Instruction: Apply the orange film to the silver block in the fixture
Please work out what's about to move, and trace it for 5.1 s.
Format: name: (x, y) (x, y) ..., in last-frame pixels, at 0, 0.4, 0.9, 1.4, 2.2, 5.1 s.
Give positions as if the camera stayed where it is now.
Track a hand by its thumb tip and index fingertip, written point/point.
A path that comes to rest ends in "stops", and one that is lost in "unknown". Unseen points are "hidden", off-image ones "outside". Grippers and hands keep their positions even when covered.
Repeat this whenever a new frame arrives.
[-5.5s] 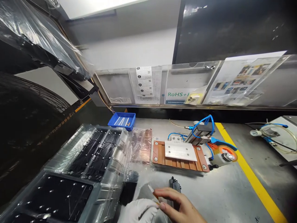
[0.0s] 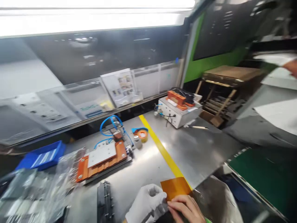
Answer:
orange film sheet: (176, 188) (101, 172) (77, 179) (93, 166) (100, 156) (105, 155)
left hand: (166, 193)/(163, 197) (81, 189)/(81, 196) (54, 188)/(60, 189) (75, 171)/(76, 177) (88, 162)/(85, 164) (99, 166)/(103, 153)

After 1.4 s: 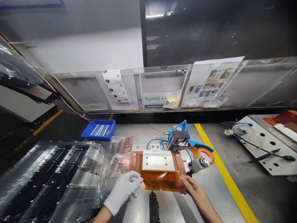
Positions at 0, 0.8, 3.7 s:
orange film sheet: (161, 181) (159, 162) (161, 162)
left hand: (143, 178)/(140, 183) (143, 161)/(142, 163) (154, 172)/(160, 158)
right hand: (181, 177)/(178, 182) (171, 157)/(176, 162) (195, 187)/(190, 184)

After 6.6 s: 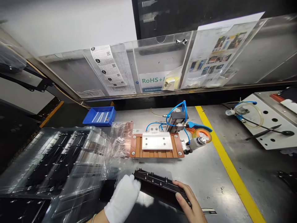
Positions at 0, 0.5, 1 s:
long black plastic housing: (160, 188) (148, 190) (156, 195)
right hand: (179, 191)/(173, 182) (167, 195)/(162, 186) (173, 196)/(169, 188)

